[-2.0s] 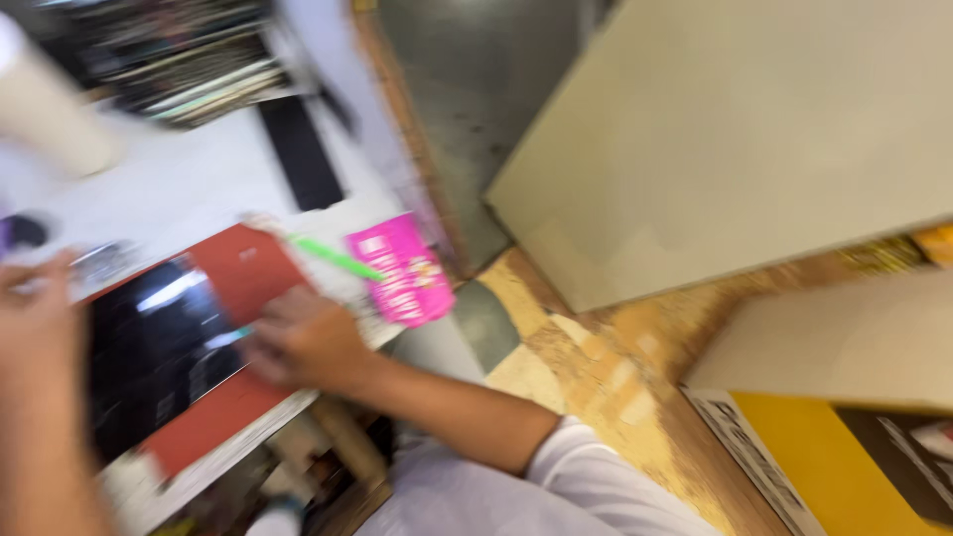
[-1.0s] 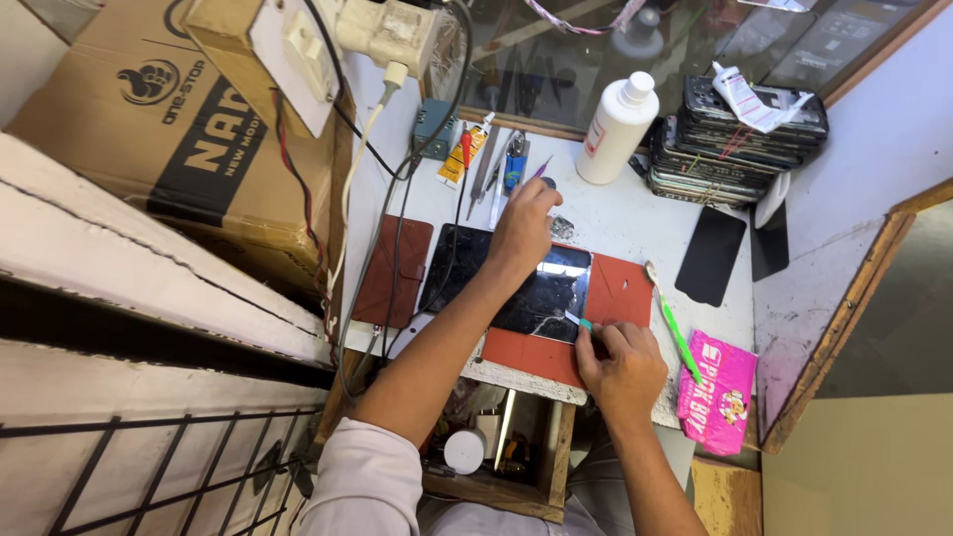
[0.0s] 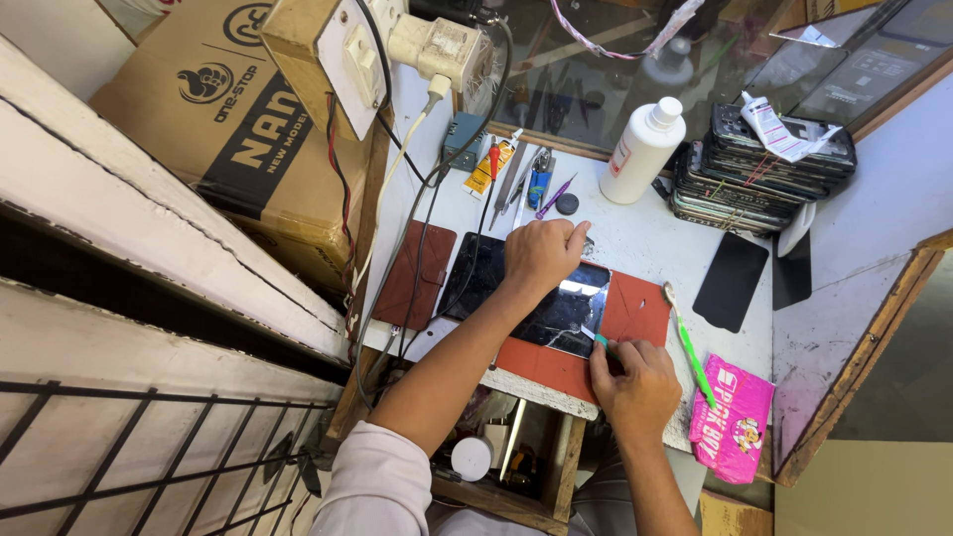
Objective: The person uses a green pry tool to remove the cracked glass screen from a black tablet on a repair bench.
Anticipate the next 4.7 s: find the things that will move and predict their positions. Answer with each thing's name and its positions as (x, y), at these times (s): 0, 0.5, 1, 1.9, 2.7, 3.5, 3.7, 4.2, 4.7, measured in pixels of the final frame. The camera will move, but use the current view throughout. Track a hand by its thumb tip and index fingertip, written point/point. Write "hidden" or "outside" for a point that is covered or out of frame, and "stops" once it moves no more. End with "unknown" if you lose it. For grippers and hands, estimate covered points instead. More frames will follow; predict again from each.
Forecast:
green pry tool with metal blade: (600, 339) (608, 339) (607, 338) (610, 338) (614, 335) (621, 331) (635, 337) (607, 338) (606, 347)
left hand: (587, 225)/(562, 254) (551, 270)/(550, 239) (559, 332)/(548, 300) (591, 363)/(570, 318) (592, 361)/(572, 319) (593, 358)/(576, 322) (604, 359)/(583, 327) (568, 357)/(549, 328) (561, 352)/(548, 326)
right hand: (599, 345)/(612, 352) (605, 345)/(617, 352) (605, 343)/(617, 351) (610, 345)/(619, 347) (620, 342)/(625, 339) (625, 342)/(632, 333) (635, 351)/(646, 338) (612, 349)/(617, 339) (608, 366)/(610, 359)

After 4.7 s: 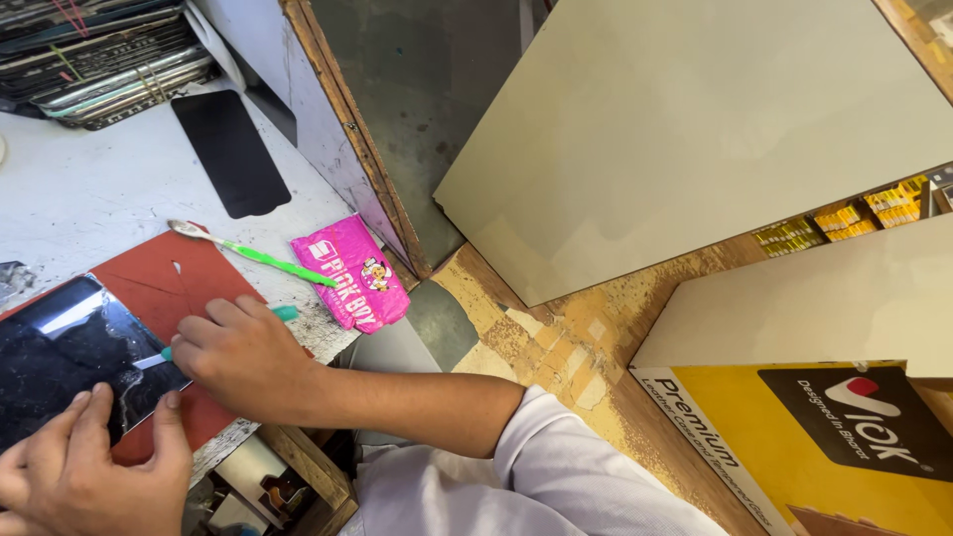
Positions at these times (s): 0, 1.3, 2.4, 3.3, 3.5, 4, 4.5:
green pry tool with metal blade: (167, 354) (166, 324) stops
left hand: (170, 383)/(121, 381) (178, 368)/(117, 361) stops
right hand: (193, 366)/(189, 356) (180, 324)/(167, 311) (191, 331)/(178, 320) (189, 321)/(173, 315) (188, 322)/(169, 313) (191, 326)/(171, 316) (191, 329)/(171, 318)

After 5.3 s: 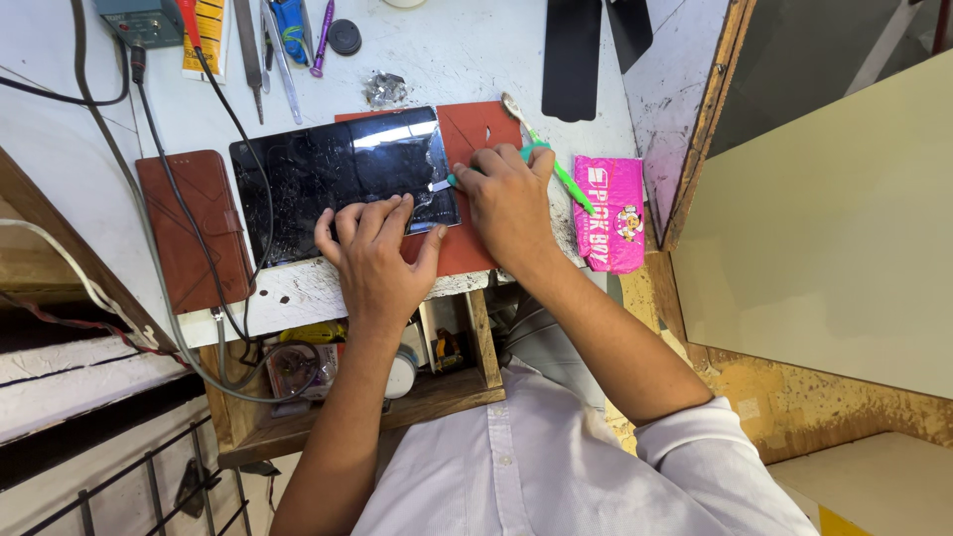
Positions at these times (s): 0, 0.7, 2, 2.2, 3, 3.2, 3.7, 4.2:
green pry tool with metal blade: (453, 180) (453, 188) (454, 195) (454, 193) (447, 186) (435, 187) (431, 197) (457, 192)
left hand: (442, 231)/(408, 203) (440, 231)/(409, 203) (404, 214)/(390, 223) (404, 215)/(393, 217) (423, 182)/(417, 180) (416, 182)/(412, 183) (401, 184)/(401, 185) (367, 86)/(364, 86)
right hand: (467, 180)/(457, 169) (467, 184)/(469, 186) (469, 206)/(457, 185) (469, 207)/(457, 183) (466, 205)/(446, 176) (455, 206)/(438, 183) (447, 208)/(434, 192) (471, 203)/(462, 186)

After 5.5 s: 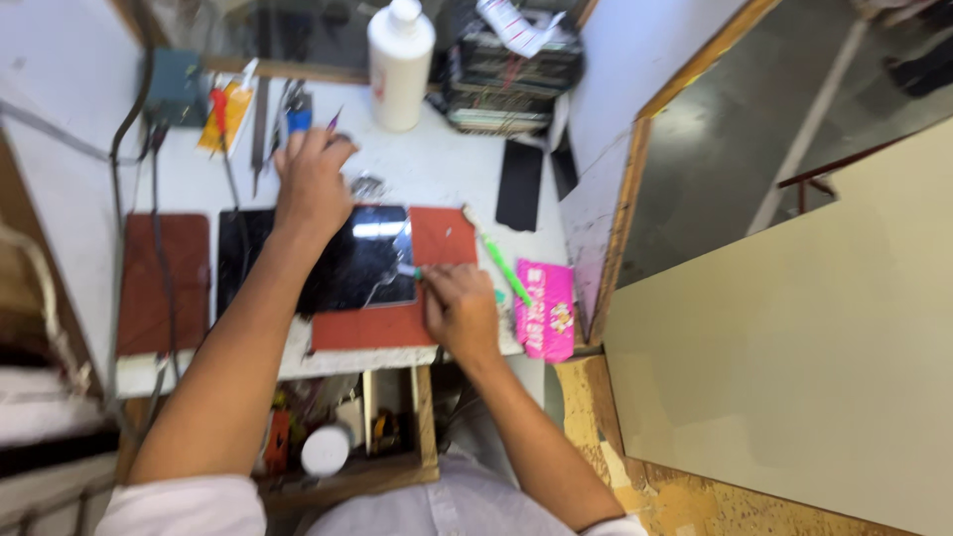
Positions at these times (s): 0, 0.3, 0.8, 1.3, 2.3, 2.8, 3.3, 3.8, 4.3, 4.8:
left hand: (343, 173)/(354, 154) (356, 184)/(364, 169) (370, 205)/(381, 208) (373, 209)/(384, 213) (413, 302)/(363, 255) (412, 298)/(359, 250) stops

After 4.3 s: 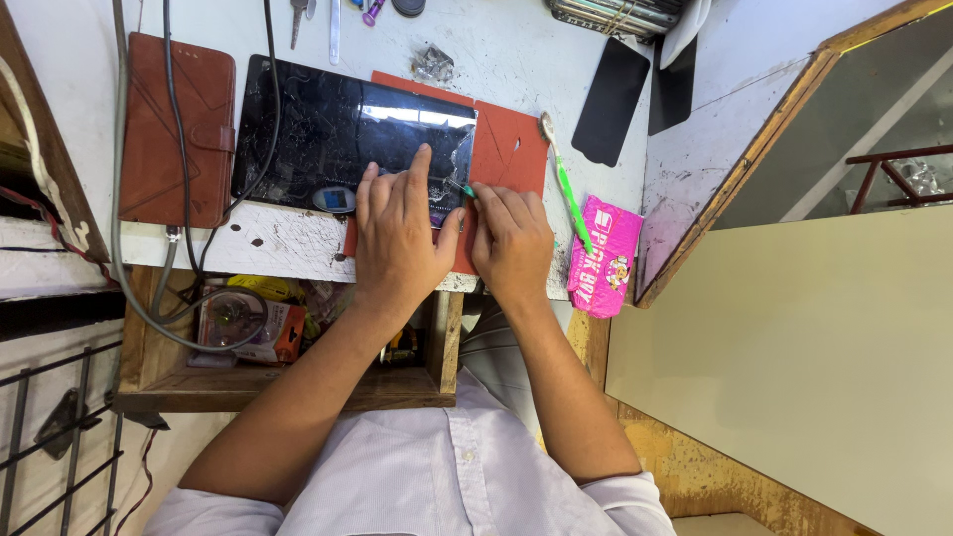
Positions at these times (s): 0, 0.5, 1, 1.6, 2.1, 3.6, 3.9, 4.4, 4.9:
left hand: (459, 213)/(421, 148) (457, 212)/(420, 146) (458, 213)/(421, 146) (459, 215)/(425, 150) (458, 215)/(425, 152) (420, 164)/(414, 162) (417, 57)/(406, 57) (425, 46)/(407, 46) (427, 85)/(409, 11)

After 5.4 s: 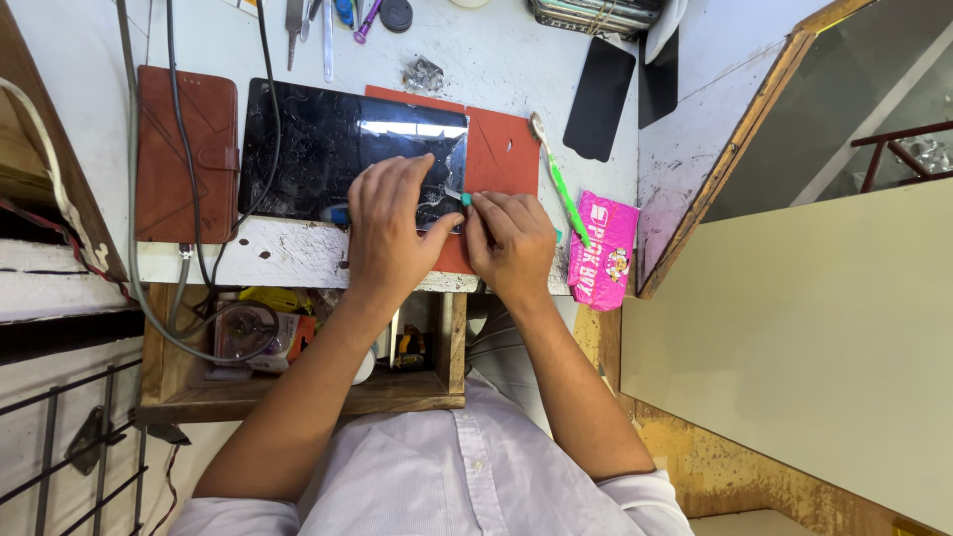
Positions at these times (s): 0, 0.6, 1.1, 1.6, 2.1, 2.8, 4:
left hand: (457, 219)/(426, 156) (454, 217)/(421, 147) (456, 217)/(421, 142) (465, 217)/(425, 138) (454, 216)/(418, 140) (454, 216)/(418, 143) (430, 191)/(420, 165)

